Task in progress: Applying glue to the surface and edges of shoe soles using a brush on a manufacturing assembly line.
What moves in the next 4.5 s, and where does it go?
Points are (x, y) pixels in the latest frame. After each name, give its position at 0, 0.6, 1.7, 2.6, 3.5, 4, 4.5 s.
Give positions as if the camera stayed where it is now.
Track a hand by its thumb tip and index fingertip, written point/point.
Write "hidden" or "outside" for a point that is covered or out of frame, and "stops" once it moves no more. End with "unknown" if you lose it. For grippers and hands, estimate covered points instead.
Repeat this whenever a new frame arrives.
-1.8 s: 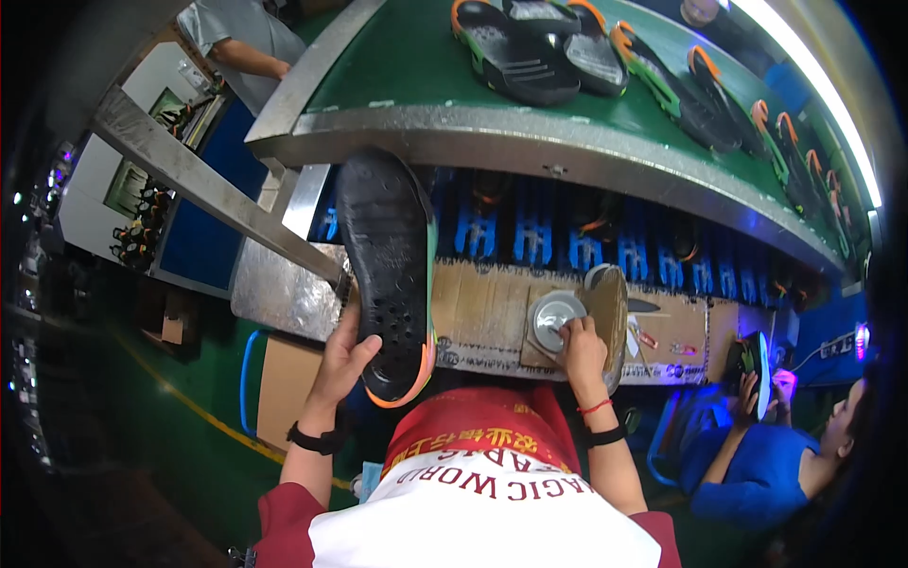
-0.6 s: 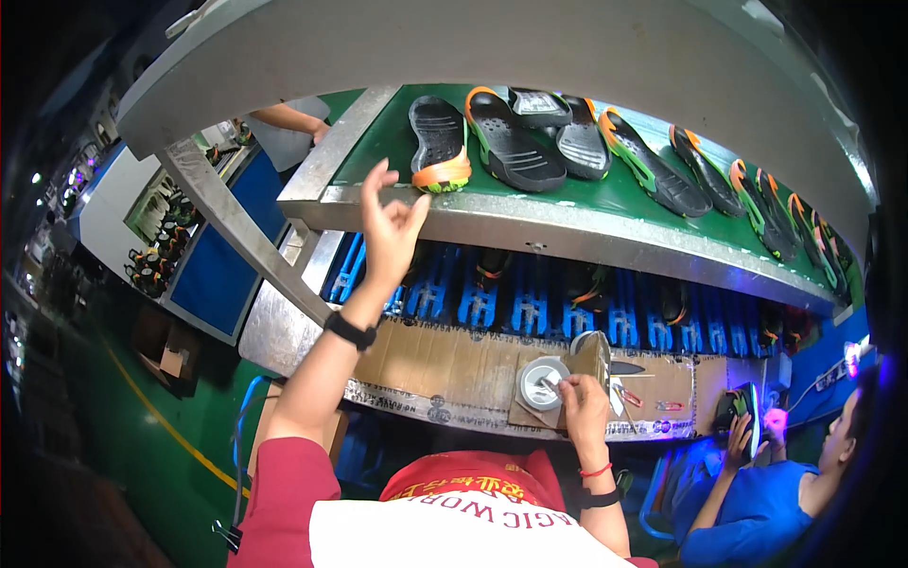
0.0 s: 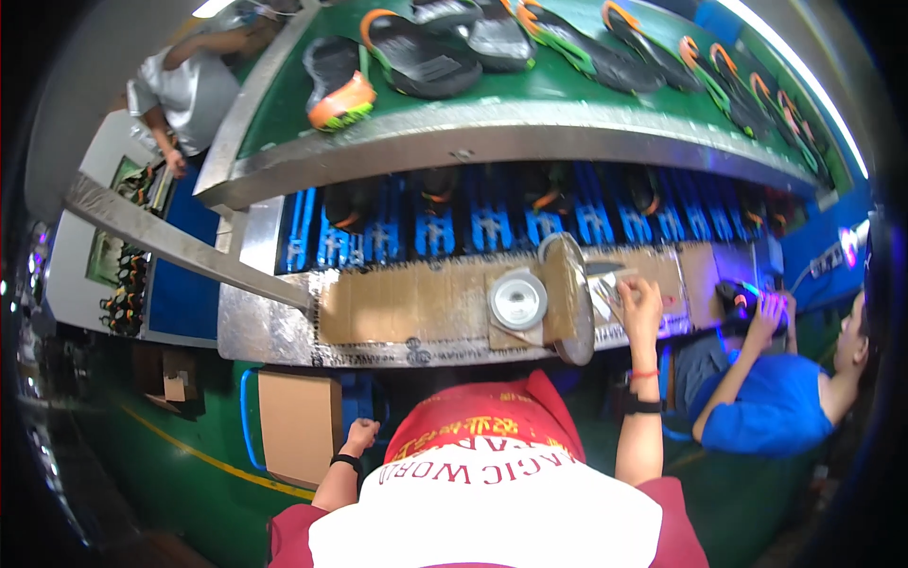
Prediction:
left hand: (380, 423)/(374, 425) (397, 410)/(392, 403) (405, 416)/(398, 411) (385, 406)/(381, 403) (432, 426)/(426, 425) (438, 447)/(437, 447) (453, 452)/(452, 450)
right hand: (623, 285)/(629, 285) (590, 301)/(596, 302) (609, 292)/(614, 289) (605, 153)/(614, 122) (575, 131)/(591, 107) (574, 114)/(575, 83) (570, 113)/(573, 81)

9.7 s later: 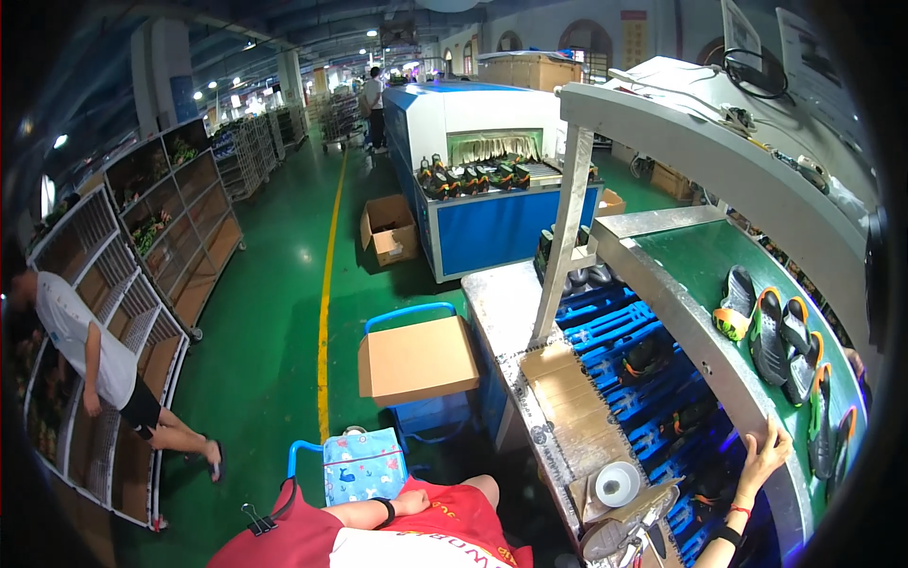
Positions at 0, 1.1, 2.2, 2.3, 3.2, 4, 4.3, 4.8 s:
left hand: (428, 502)/(424, 502) (439, 504)/(436, 502) (445, 498)/(443, 497) (446, 498)/(444, 497) (426, 504)/(428, 500) (439, 508)/(439, 504) (434, 506)/(434, 501) (433, 502)/(430, 498)

